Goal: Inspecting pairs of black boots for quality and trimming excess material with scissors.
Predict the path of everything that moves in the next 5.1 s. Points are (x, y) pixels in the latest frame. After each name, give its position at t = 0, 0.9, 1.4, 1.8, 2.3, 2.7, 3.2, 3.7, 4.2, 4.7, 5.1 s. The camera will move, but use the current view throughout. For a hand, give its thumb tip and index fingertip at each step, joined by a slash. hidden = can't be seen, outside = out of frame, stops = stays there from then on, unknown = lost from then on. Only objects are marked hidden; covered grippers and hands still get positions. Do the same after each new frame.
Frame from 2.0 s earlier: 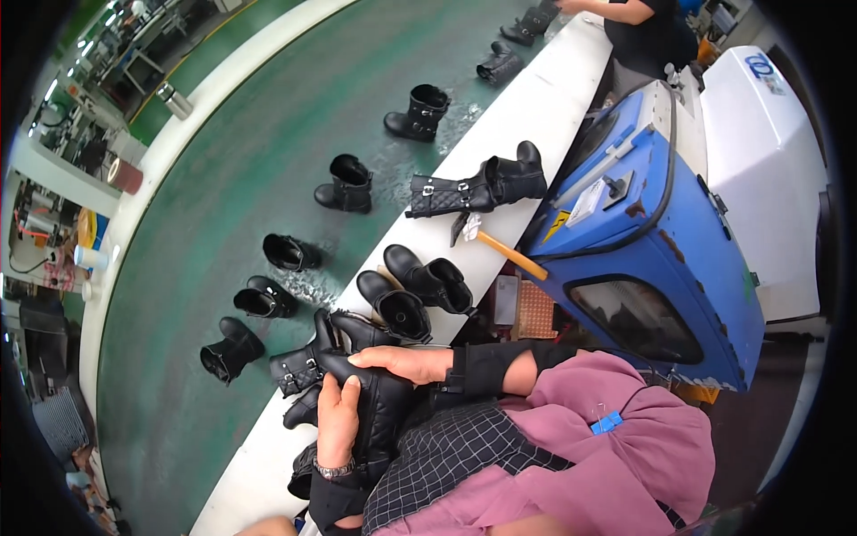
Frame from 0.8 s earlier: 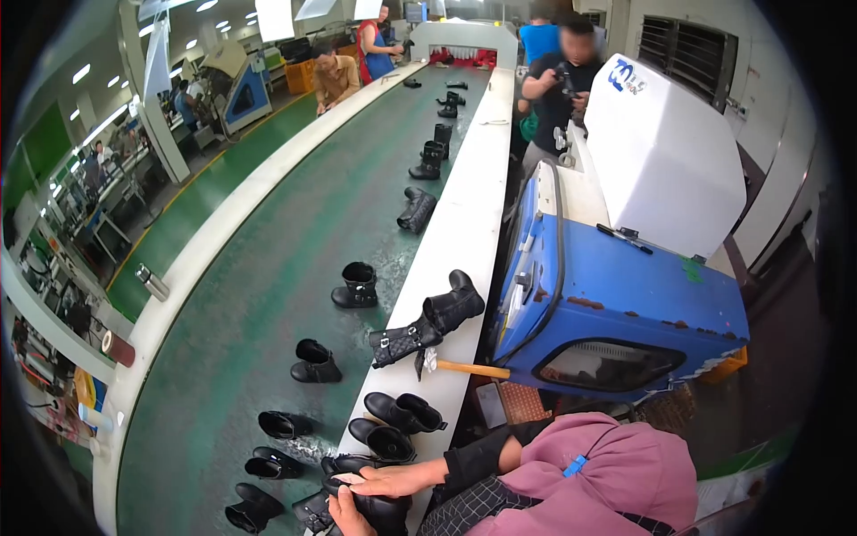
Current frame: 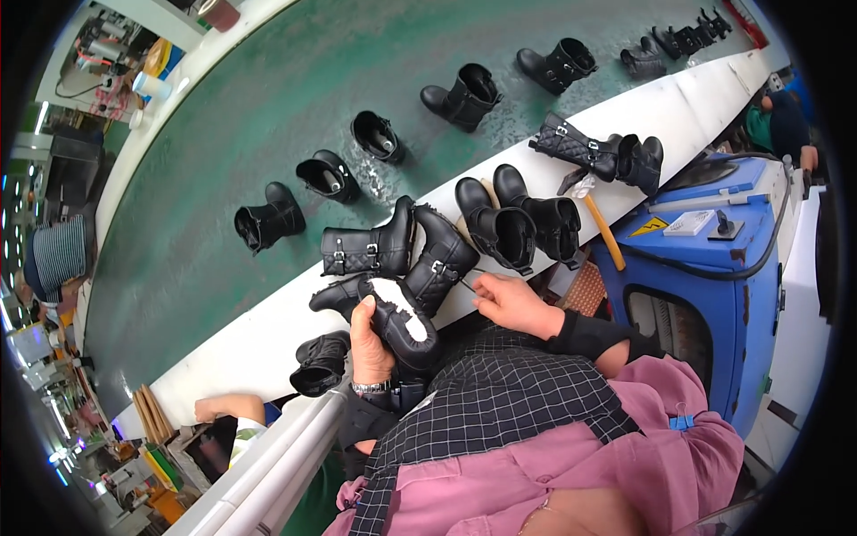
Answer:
black quilted buckle boot: (400, 326) (417, 353) (407, 360) (408, 362) (427, 334) (459, 258) (466, 244) (439, 235) stops
black quilted buckle boot: (439, 260) (439, 260) (436, 266) (459, 213) (643, 169) (569, 212) (578, 211) stops
black quilted buckle boot: (269, 218) (269, 218) (269, 218) (269, 218) (269, 218) (269, 218) (269, 218) (237, 234) (236, 232) (296, 280) (316, 301)
left hand: (365, 297)/(382, 286) (388, 328)/(402, 319) (363, 336)/(377, 324) (387, 352)/(386, 322) (420, 326)/(405, 297) (446, 242)/(439, 235) (449, 222)/(468, 235) (247, 236)/(231, 246) (230, 247)/(238, 251) (298, 340)/(289, 325) (312, 297)/(267, 287)
right hand: (477, 304)/(477, 288) (491, 293)/(491, 267) (431, 286)/(412, 270) (447, 206)/(445, 194) (654, 174)/(648, 159) (556, 238)/(557, 217) (555, 261)/(559, 243) (444, 321)/(438, 313) (375, 279)/(371, 267) (354, 268)/(336, 234) (377, 293)/(370, 248)

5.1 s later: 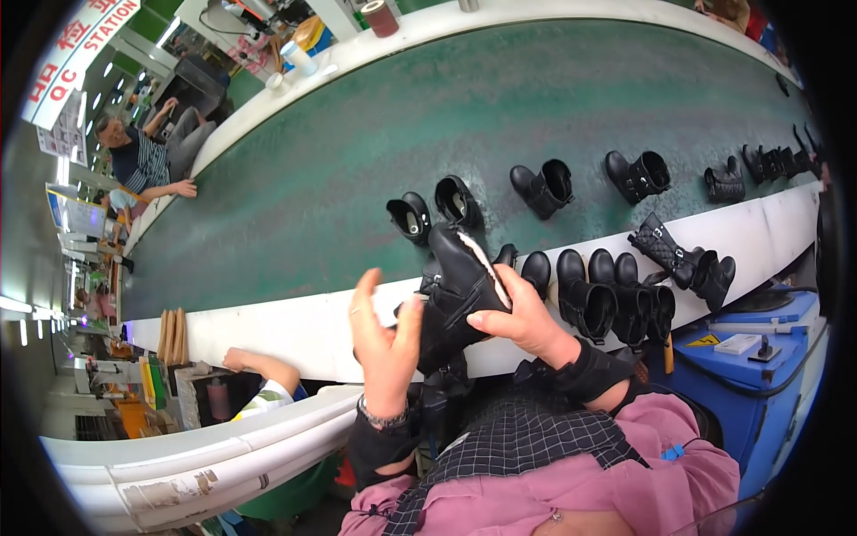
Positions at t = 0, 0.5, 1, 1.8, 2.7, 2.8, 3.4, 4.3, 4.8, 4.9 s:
black quilted buckle boot: (453, 297) (466, 302) (457, 306) (451, 315) (447, 313) (447, 315) (439, 377) (452, 386) (456, 390) (452, 393)
left hand: (414, 301)/(376, 278) (455, 287)/(454, 276) (454, 296)/(451, 284) (445, 309)/(445, 289) (436, 303)/(438, 286) (440, 303)/(438, 288) (439, 391)/(439, 359) (444, 394)/(452, 363) (450, 391)/(450, 371) (450, 393)/(448, 373)
right hand: (472, 318)/(475, 280) (471, 342)/(477, 305) (462, 352)/(474, 312) (441, 355)/(460, 315) (438, 357)/(455, 315) (441, 359)/(452, 317) (454, 304)/(429, 319) (455, 312)/(430, 332) (443, 352)/(441, 358) (443, 356)/(442, 360)

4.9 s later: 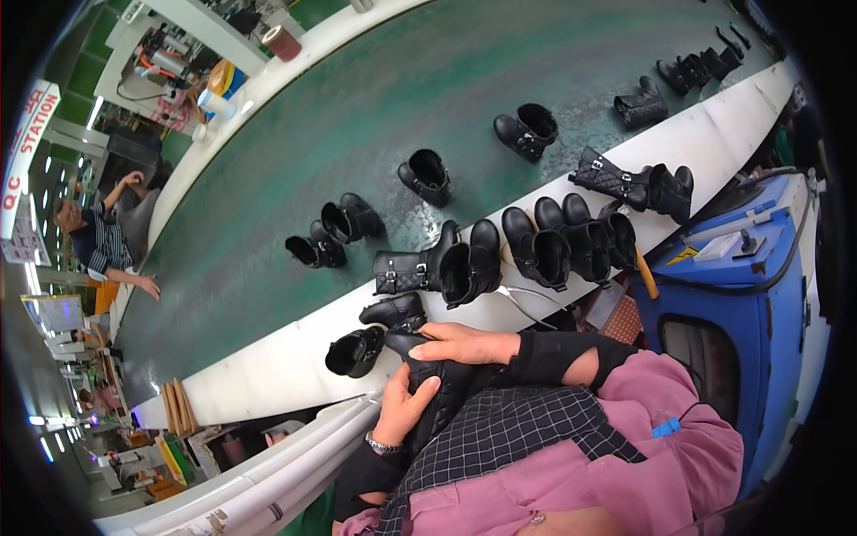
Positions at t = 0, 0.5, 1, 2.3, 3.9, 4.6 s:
black quilted buckle boot: (437, 379) (463, 366) (455, 363) (497, 360) (490, 359) (465, 372)
metal pincer pliers: (524, 299) (524, 299) (514, 298) (475, 330) (484, 341) (479, 322)
left hand: (437, 379)/(430, 361) (457, 387)/(440, 357) (463, 373)/(461, 349) (504, 363)/(504, 358) (497, 363)/(497, 358) (452, 363)/(471, 366)
right hand: (415, 345)/(419, 350) (453, 332)/(470, 338) (512, 318)/(514, 291) (513, 347)/(470, 326) (505, 349)/(472, 328) (500, 334)/(488, 316)

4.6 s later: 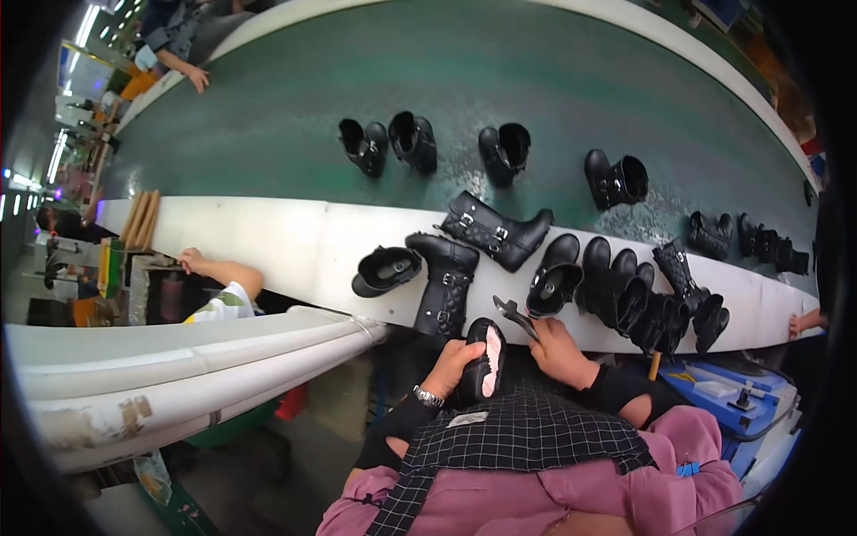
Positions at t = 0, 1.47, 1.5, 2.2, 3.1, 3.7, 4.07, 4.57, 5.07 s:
black quilted buckle boot: (483, 359) (356, 315) (357, 314) (370, 281) (462, 243) (445, 162) (444, 156) stops
black quilted buckle boot: (363, 145) (358, 138) (358, 138) (451, 206) (535, 234) (529, 149) stops
left hand: (479, 344)/(490, 357) (315, 270)/(371, 243) (315, 270)/(372, 243) (331, 228)/(401, 186) (418, 210)/(473, 204) (405, 212)/(423, 198) (411, 207)/(429, 193) (410, 206)/(430, 192) (413, 205)/(435, 189)
right hand: (532, 343)/(531, 319) (351, 167)/(359, 142) (351, 164)/(357, 144) (521, 305)/(526, 296) (556, 189)/(528, 196) (568, 202)/(540, 190) (559, 207)/(532, 192) stops

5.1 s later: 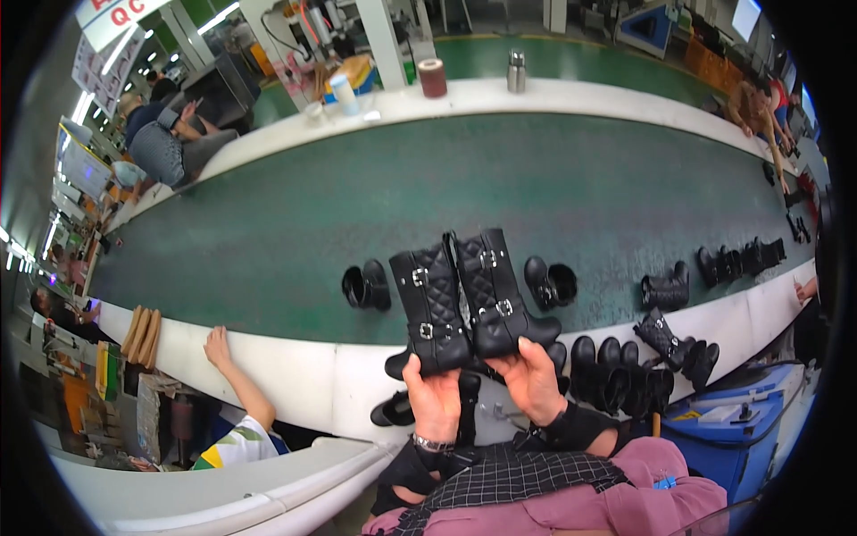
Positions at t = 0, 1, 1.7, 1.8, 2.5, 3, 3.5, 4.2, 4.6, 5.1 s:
black quilted buckle boot: (431, 308) (426, 365) (288, 319) (269, 304) (264, 297) stops
black quilted buckle boot: (497, 295) (457, 329) (323, 320) (281, 297) (285, 283) stops
black quilted buckle boot: (366, 285) (366, 285) (366, 285) (366, 285) (344, 281) (383, 361) (472, 408) (506, 422) stops
left hand: (409, 355)/(425, 336) (396, 385)/(425, 360) (336, 394)/(350, 370) (352, 392)/(360, 372) (368, 387)/(372, 372) (350, 371)/(379, 347) (469, 401)/(478, 341) (507, 419)/(533, 372) (511, 423)/(539, 376) (505, 425)/(533, 380)
right hand: (522, 340)/(504, 328) (475, 361)/(457, 320) (275, 290)/(286, 275) (271, 291)/(277, 277) (351, 316)/(348, 299) (425, 407)/(423, 394) (512, 363)/(500, 337) (516, 367)/(486, 375) (515, 361)/(485, 381) (504, 365)/(476, 384)

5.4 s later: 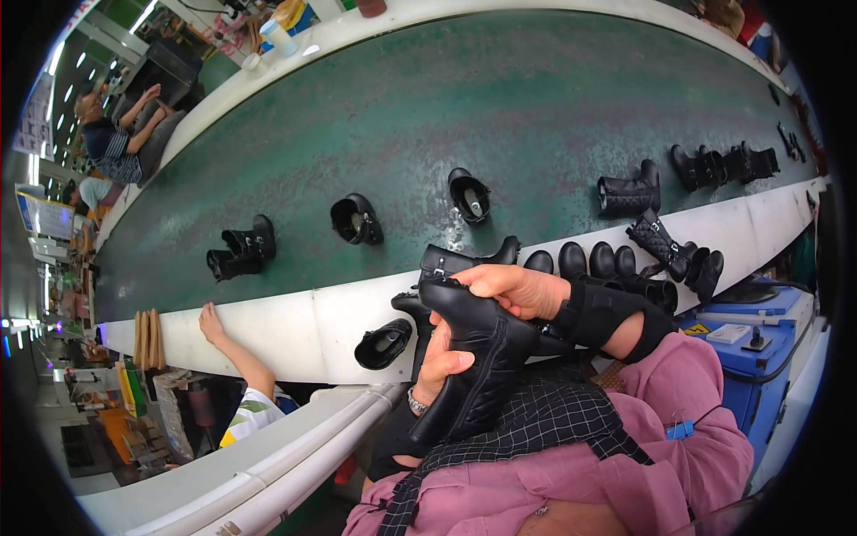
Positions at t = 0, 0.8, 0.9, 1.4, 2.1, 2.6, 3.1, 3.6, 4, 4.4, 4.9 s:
black quilted buckle boot: (475, 354) (478, 351) (486, 340) (470, 394) (494, 373) (492, 373) (493, 374) (492, 373) (491, 374) (486, 375) (475, 394)
metal pincer pliers: hidden hidden hidden (490, 339) (526, 349) (493, 369) (496, 361) (493, 352) (497, 359) (493, 363) (487, 336)
left hand: (468, 357)/(500, 298) (467, 355)/(476, 310) (468, 366)/(473, 320) (485, 400)/(471, 378) (505, 386)/(493, 376) (504, 387)/(491, 377) (502, 385)/(490, 376) (500, 386)/(491, 377) (498, 386)/(492, 379) (494, 385)/(490, 378) (476, 391)/(473, 387)
right hand: (470, 291)/(440, 310) (473, 290)/(440, 296) (479, 295)/(455, 296) (492, 371)/(492, 354) (523, 355)/(509, 344) (520, 385)/(484, 367) (520, 373)/(483, 357) (515, 373)/(481, 352) (514, 375)/(482, 357) (513, 375)/(479, 356) (509, 353)/(485, 332)

